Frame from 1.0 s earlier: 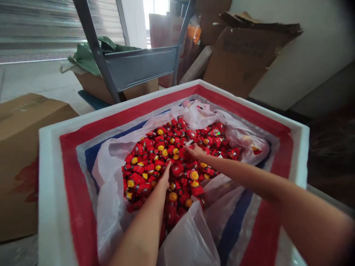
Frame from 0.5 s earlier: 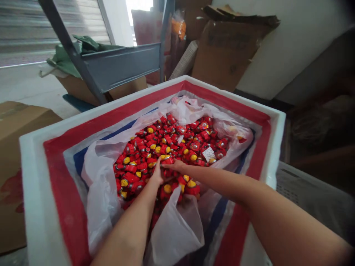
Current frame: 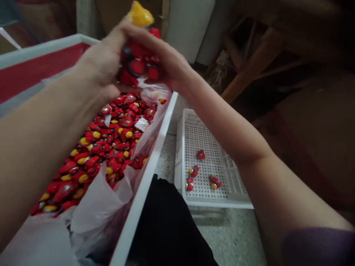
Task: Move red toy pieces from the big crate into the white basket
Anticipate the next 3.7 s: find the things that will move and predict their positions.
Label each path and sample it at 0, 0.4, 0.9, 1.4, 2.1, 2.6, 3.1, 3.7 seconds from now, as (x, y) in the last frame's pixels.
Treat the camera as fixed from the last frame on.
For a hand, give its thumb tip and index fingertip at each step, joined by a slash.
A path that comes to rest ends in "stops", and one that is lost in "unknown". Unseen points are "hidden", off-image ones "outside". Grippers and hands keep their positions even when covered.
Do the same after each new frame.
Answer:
red and yellow toy figure: (133, 65) (215, 141) (197, 162) (195, 165) (205, 166) (221, 159) (225, 158) hidden
small bunch of red toy figures: (146, 41) (218, 153) (217, 167) (217, 168) (225, 172) (225, 172) (225, 172) hidden
left hand: (130, 28)/(144, 47) (221, 138)/(217, 138) (200, 158)/(200, 159) (197, 162)/(198, 160) (204, 157)/(201, 162) (205, 107)/(194, 103) (77, 147)/(66, 148) (40, 156)/(38, 148)
right hand: (135, 39)/(125, 46) (216, 152)/(214, 151) (218, 167)/(219, 158) (209, 173)/(206, 165) (201, 168)/(200, 159) (218, 157)/(218, 158) (223, 134)/(223, 130) (99, 171)/(85, 164)

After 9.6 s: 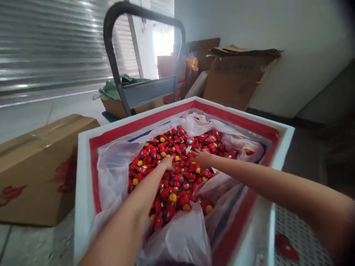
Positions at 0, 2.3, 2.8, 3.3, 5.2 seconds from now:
handful of red and yellow toy pieces: hidden hidden hidden (176, 157) (240, 138)
left hand: (177, 170)/(175, 158) (323, 208)/(346, 193) unknown

